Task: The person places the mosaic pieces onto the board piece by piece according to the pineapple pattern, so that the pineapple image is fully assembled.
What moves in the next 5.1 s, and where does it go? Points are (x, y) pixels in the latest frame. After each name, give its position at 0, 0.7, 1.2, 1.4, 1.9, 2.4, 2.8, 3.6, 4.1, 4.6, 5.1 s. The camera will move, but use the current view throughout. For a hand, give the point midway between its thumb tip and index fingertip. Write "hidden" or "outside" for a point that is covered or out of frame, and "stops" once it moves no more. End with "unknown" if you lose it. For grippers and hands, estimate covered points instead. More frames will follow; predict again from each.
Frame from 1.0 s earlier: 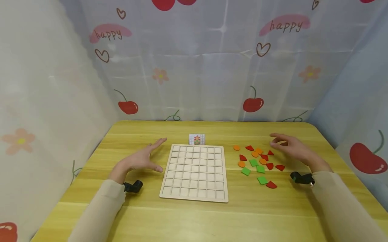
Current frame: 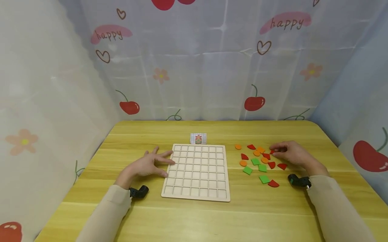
red triangle piece: (272, 152) (267, 145) (242, 139) (231, 139) (207, 144) (198, 153) stops
right hand: (272, 151) (267, 145) (243, 139) (232, 139) (209, 145) (199, 153) (198, 155) (205, 154) (226, 149) (248, 143) (251, 146)

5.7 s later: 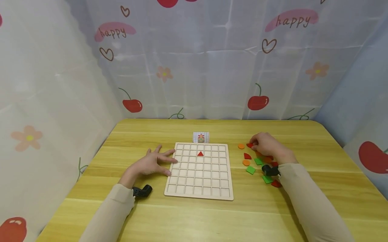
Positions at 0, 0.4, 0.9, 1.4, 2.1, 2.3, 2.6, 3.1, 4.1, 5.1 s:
red quarter-circle piece: (250, 145) (238, 140) (214, 144) (198, 150) (193, 158) stops
right hand: (252, 146) (240, 142) (216, 145) (200, 152) (195, 160) (195, 160) (195, 160) (195, 159) (217, 153) (265, 148)

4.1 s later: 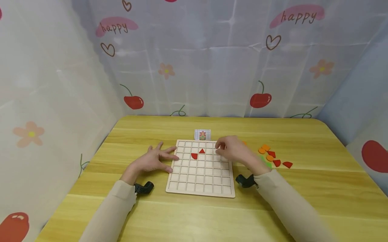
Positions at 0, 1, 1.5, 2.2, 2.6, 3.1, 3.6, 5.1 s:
orange square piece: (266, 147) (265, 147) (271, 146) (274, 146) (272, 144) (245, 140) (216, 147) (201, 156)
right hand: (218, 151) (267, 146) (274, 144) (277, 147) (273, 145) (246, 141) (217, 149) (203, 157)

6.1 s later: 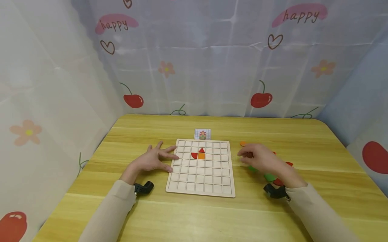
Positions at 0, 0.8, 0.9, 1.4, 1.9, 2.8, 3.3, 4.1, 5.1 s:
red quarter-circle piece: (290, 164) (288, 164) (288, 165) (290, 166) (291, 166) (261, 153) (234, 151) (210, 155) (208, 156)
right hand: (241, 159) (286, 165) (287, 166) (292, 165) (290, 168) (261, 156) (234, 154) (210, 157) (208, 155)

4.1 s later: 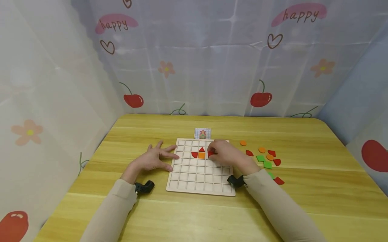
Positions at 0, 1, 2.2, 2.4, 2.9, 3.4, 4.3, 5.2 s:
red quarter-circle piece: (277, 162) (277, 162) hidden hidden (280, 162) (280, 161) (259, 155) (212, 155)
right hand: (210, 156) (208, 155) (263, 155) (272, 159) (281, 162) (280, 162) (260, 156) (211, 157)

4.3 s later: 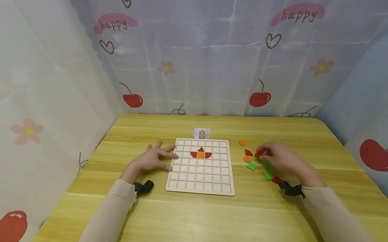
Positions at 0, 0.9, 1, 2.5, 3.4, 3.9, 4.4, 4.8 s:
red quarter-circle piece: (258, 155) (211, 154) (205, 156) (193, 162) stops
right hand: (259, 155) (210, 156) (207, 157) (197, 163) (238, 156) (265, 155) (272, 161) (274, 164)

